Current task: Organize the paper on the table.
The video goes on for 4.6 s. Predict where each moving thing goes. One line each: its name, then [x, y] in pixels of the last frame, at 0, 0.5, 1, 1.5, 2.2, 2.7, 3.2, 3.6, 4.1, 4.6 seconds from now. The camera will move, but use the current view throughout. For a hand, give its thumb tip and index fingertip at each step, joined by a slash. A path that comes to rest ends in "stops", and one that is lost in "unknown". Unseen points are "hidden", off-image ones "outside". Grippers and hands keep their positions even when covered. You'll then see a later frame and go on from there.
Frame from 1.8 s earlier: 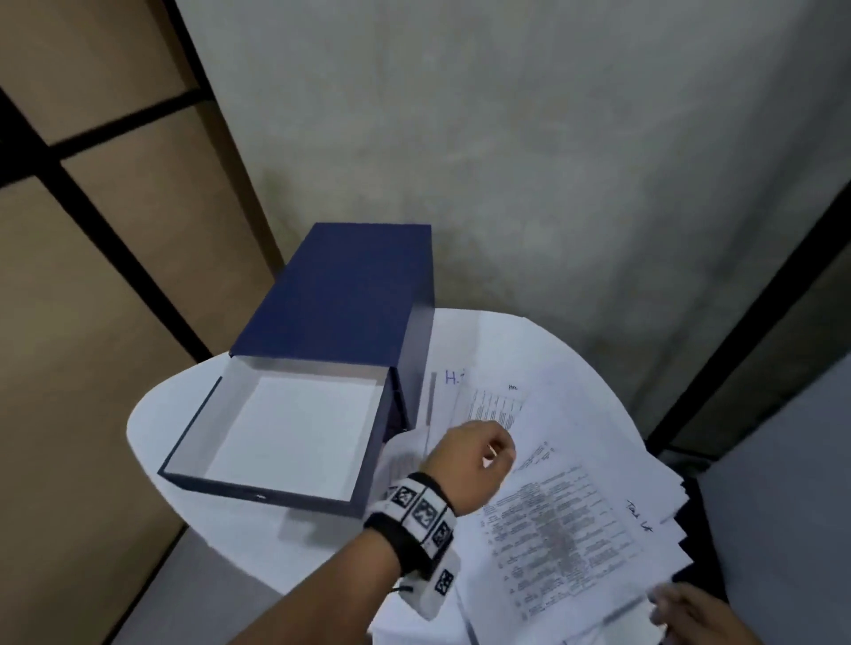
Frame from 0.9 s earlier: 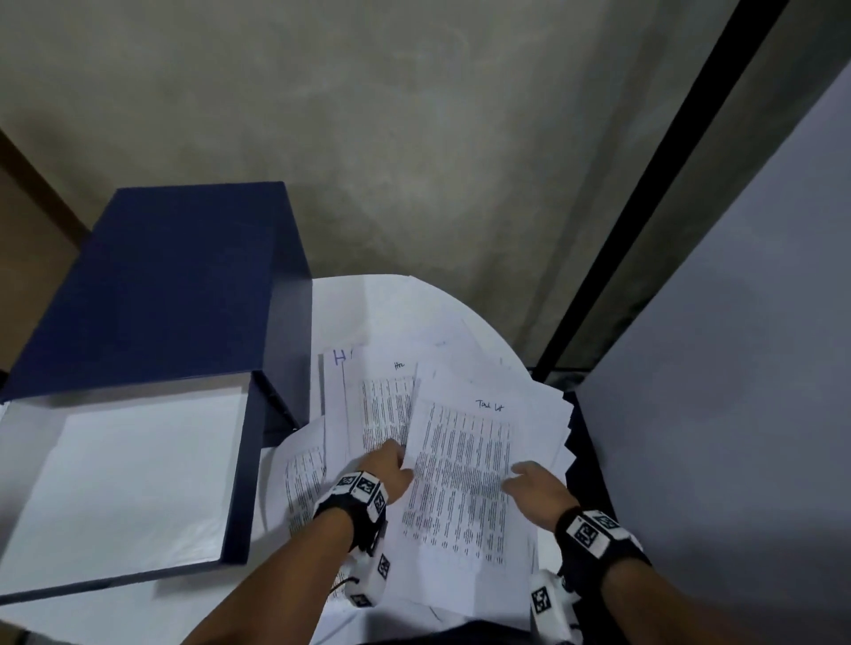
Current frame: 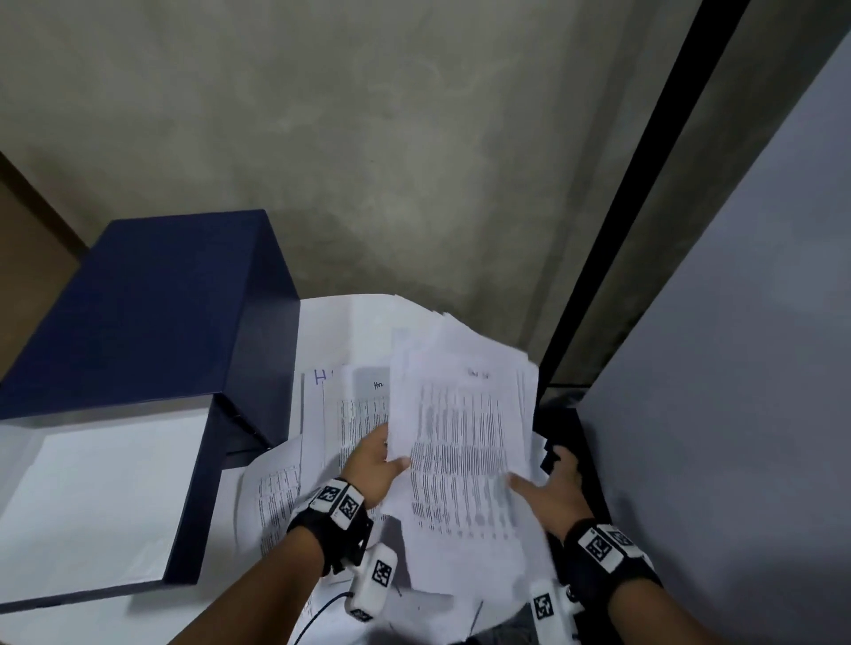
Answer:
stack of printed white papers: [460, 459] [453, 404] [454, 421] [477, 434] [499, 460] [482, 475] [462, 488] [458, 485] [459, 503] [459, 503]
left hand: [408, 460]/[411, 429] [403, 402]/[381, 410] [406, 431]/[400, 418] [401, 458]/[400, 444] [296, 538]/[295, 537] [300, 509]/[293, 519] [282, 442]/[280, 456] [221, 394]/[217, 404] [187, 288]/[199, 293] [371, 498]/[364, 496]
right hand: [507, 475]/[552, 447] [507, 420]/[504, 395] [496, 430]/[498, 440] [528, 419]/[521, 410] [544, 468]/[542, 457] [526, 473]/[524, 466] [499, 481]/[498, 476] [497, 483]/[497, 478] [498, 489]/[496, 496] [532, 515]/[525, 512]

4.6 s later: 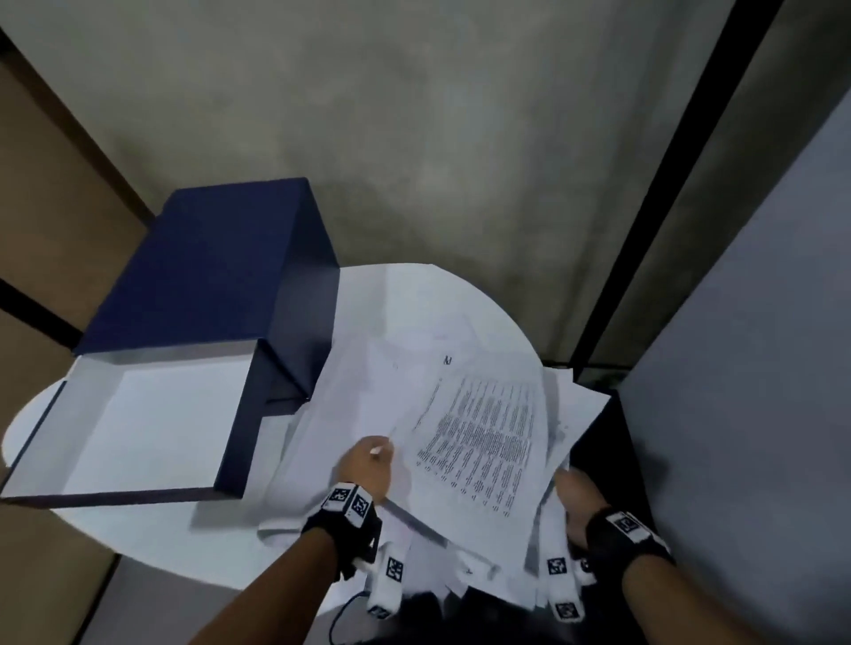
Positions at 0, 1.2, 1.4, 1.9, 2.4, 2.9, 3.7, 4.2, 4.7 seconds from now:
stack of printed white papers: [481, 459] [509, 460] [505, 455] [483, 453] [473, 450] [456, 400] [477, 398] [523, 452] [506, 451]
left hand: [398, 446]/[392, 446] [328, 450]/[321, 438] [320, 414]/[315, 399] [453, 393]/[457, 370] [438, 437]/[433, 443] [411, 399]/[407, 382] [404, 399]/[394, 389] [367, 451]/[344, 440] [334, 414]/[345, 399]
right hand: [555, 477]/[547, 473] [548, 478]/[563, 461] [543, 473]/[558, 454] [518, 453]/[526, 441] [523, 466]/[526, 441] [510, 412]/[515, 393] [537, 402]/[547, 391] [579, 471]/[583, 459] [555, 459]/[569, 446]

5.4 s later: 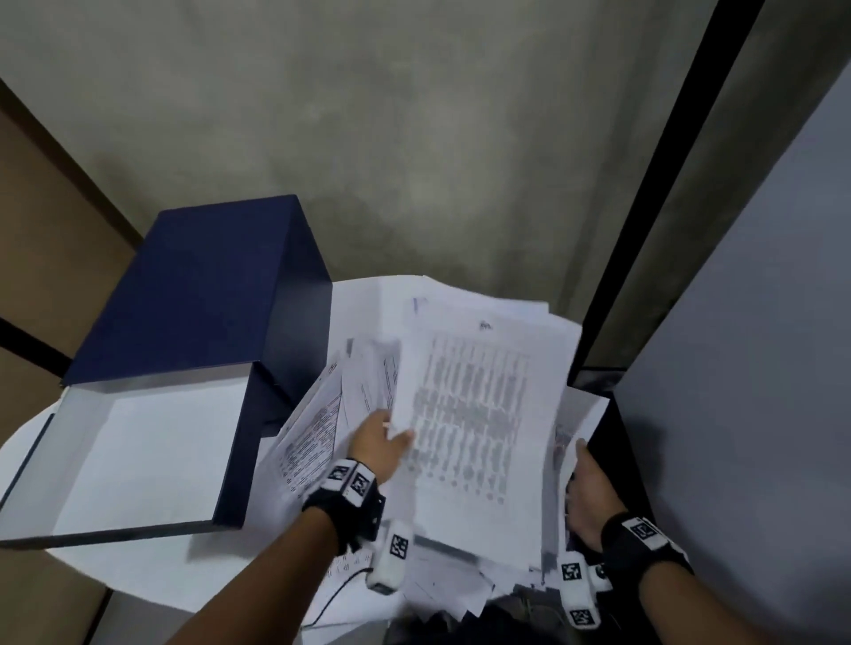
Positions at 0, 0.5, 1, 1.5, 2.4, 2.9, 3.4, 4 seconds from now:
stack of printed white papers: [485, 459] [510, 491] [527, 497] [528, 488] [511, 476] [519, 487] [509, 481] [503, 509]
left hand: [411, 429]/[401, 419] [417, 452]/[396, 441] [406, 447]/[384, 441] [396, 416]/[384, 408] [462, 459]/[445, 447] [377, 444]/[356, 432] [371, 395]/[364, 375] [402, 367]/[396, 348]
right hand: [566, 439]/[549, 468] [554, 506]/[559, 487] [581, 515]/[582, 492] [580, 499]/[579, 473] [546, 484]/[553, 464] [573, 511]/[576, 478] [564, 500]/[567, 465] [562, 489]/[566, 455]

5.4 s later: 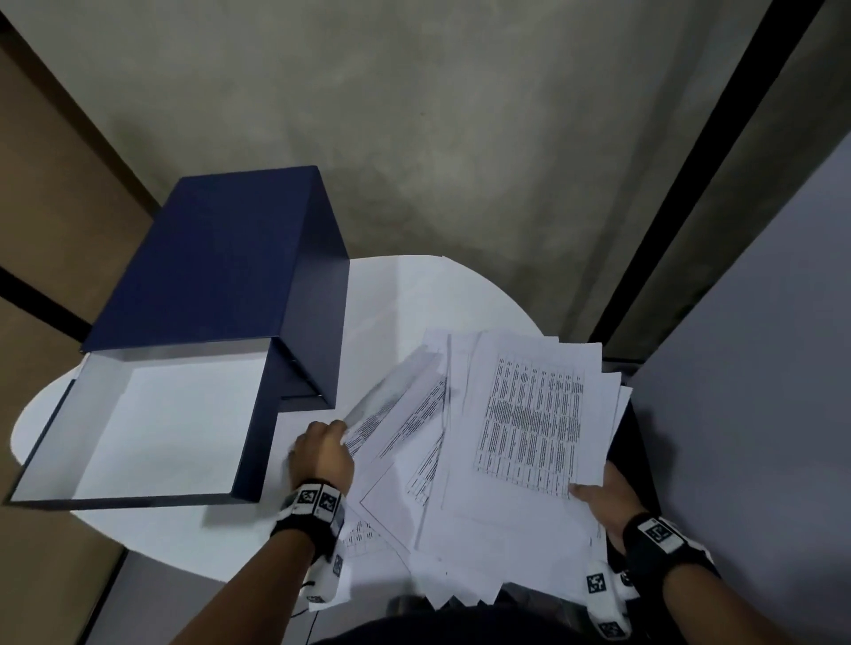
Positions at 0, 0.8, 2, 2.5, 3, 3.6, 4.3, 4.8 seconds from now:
stack of printed white papers: [525, 459] [513, 480] [527, 483] [527, 474] [531, 455] [480, 428] [402, 473] [405, 473]
left hand: [340, 448]/[344, 431] [393, 320]/[393, 304] [429, 418]/[414, 425] [412, 405]/[387, 391] [407, 374]/[396, 340] [414, 409]/[410, 388] [348, 464]/[330, 455] [352, 466]/[335, 457]
right hand: [572, 489]/[575, 461] [559, 475]/[564, 461] [561, 502]/[565, 480] [573, 500]/[571, 469] [581, 492]/[577, 452] [541, 455]/[545, 430] [535, 450]/[565, 449] [523, 457]/[561, 467]

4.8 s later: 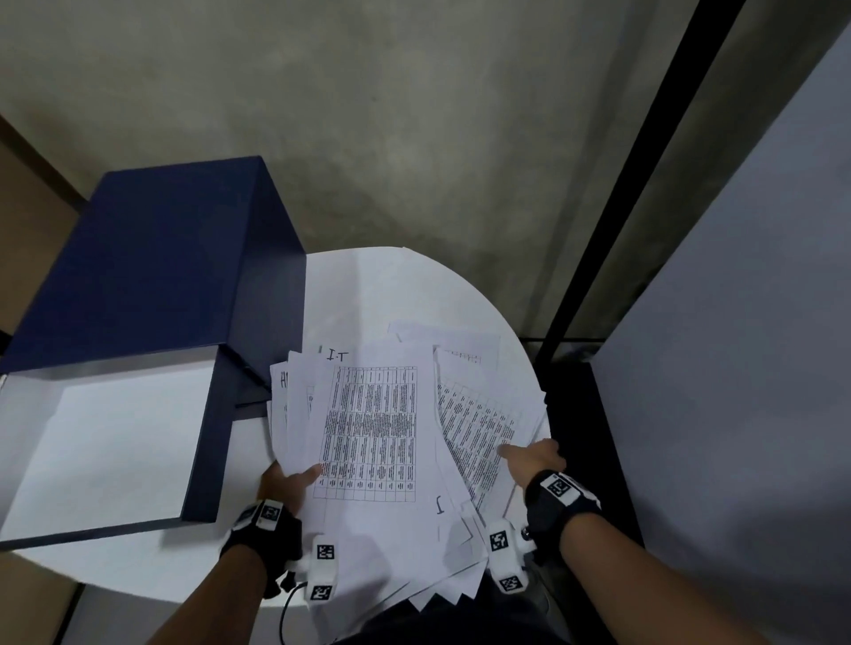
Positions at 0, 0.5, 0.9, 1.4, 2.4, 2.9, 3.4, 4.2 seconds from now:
left hand: [319, 470]/[301, 462] [323, 469]/[306, 460] [324, 467]/[311, 458] [322, 452]/[314, 444] [308, 432]/[327, 441] [325, 467]/[319, 454] stops
right hand: [492, 445]/[529, 452] [484, 453]/[516, 440] [482, 459]/[514, 434] [512, 452]/[523, 442] [444, 426]/[458, 414] [470, 433]/[504, 431] [454, 439]/[487, 433] [455, 427]/[483, 424]

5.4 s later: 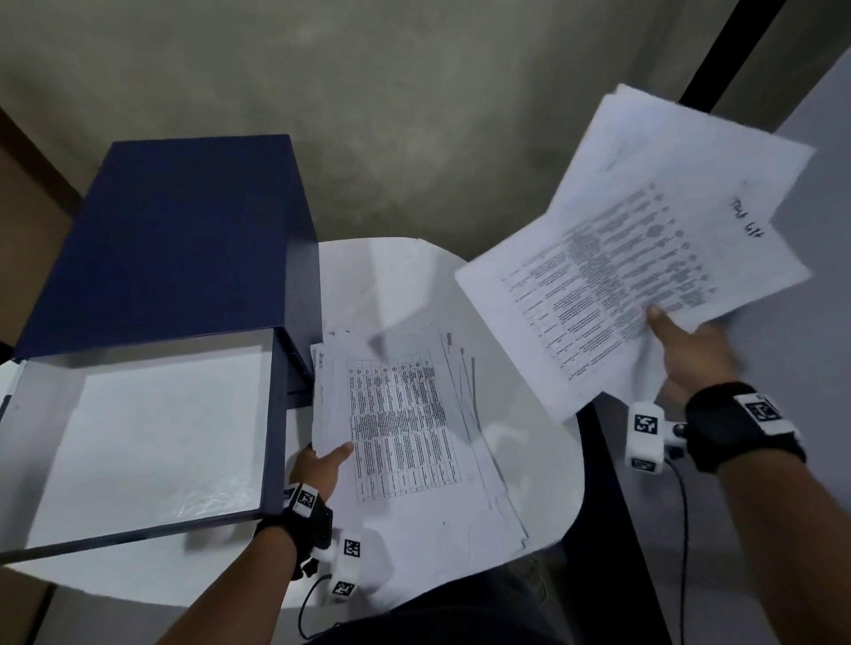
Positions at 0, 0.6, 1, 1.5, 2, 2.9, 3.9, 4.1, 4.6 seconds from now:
stack of printed white papers: [410, 455] [416, 463] [424, 452] [499, 329] [501, 373] [503, 351] [499, 363] [496, 359] [495, 353]
left hand: [351, 442]/[335, 444] [360, 438]/[348, 439] [380, 445]/[364, 420] [432, 361]/[425, 355] [402, 363]/[412, 352] [406, 395]/[408, 334] [420, 372]/[415, 328] [422, 371]/[417, 329] [423, 357]/[416, 319]
right hand: [645, 301]/[662, 306] [461, 431]/[479, 407] [482, 422]/[507, 397] [547, 356]/[549, 336] [563, 392]/[561, 349] [552, 349]/[565, 327] [569, 373]/[569, 326] [574, 377]/[586, 320] [556, 360]/[580, 322]

